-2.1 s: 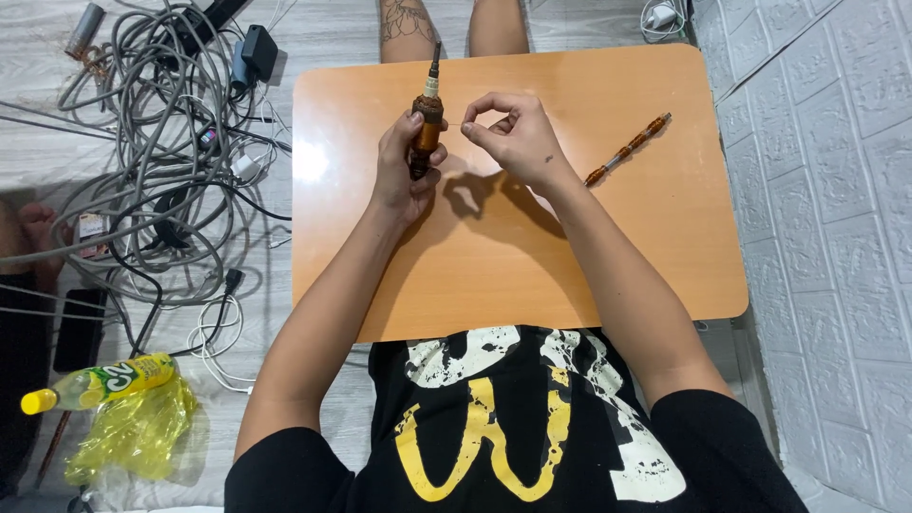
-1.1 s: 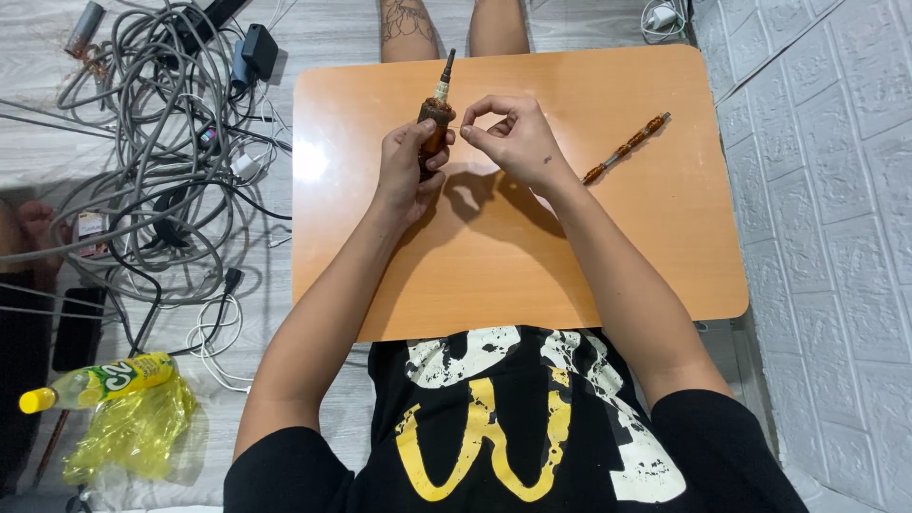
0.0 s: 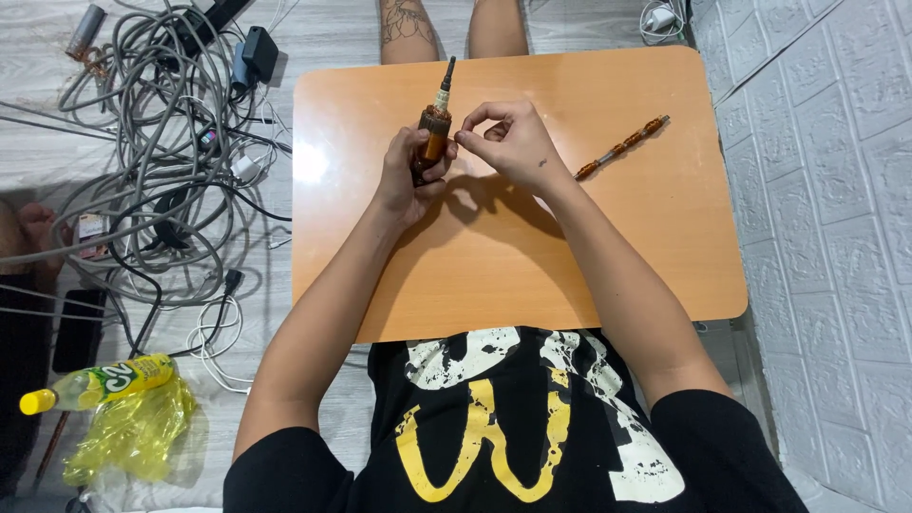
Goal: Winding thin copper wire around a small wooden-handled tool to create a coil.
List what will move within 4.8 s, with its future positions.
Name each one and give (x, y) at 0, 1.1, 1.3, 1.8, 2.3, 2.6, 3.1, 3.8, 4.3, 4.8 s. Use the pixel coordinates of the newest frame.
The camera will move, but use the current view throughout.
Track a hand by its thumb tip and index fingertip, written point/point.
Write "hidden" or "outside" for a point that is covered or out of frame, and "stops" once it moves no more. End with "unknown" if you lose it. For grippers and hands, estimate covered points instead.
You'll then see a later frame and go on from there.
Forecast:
left hand: (424, 127)/(443, 123) (445, 145)/(441, 135) (439, 136)/(448, 132) (424, 124)/(447, 131) (431, 127)/(441, 137) (423, 122)/(444, 133) (422, 125)/(437, 147) (429, 122)/(445, 136) (435, 130)/(445, 128) (434, 132)/(441, 136)

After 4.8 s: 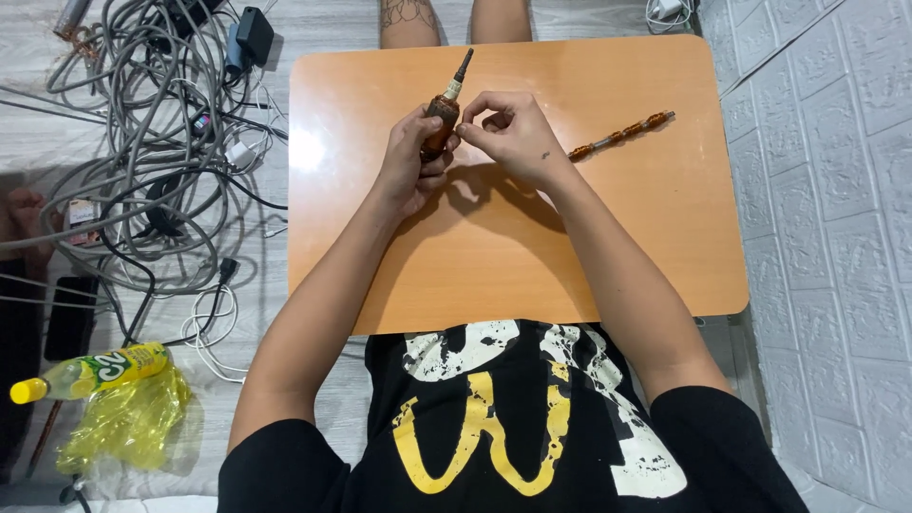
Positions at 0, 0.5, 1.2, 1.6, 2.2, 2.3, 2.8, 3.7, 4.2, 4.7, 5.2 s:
thin metal rod with copper wire windings: (620, 135) (618, 136) (617, 136) (617, 136) (614, 136) (614, 137) (612, 138) (607, 144) (603, 144) (599, 147) (593, 147)

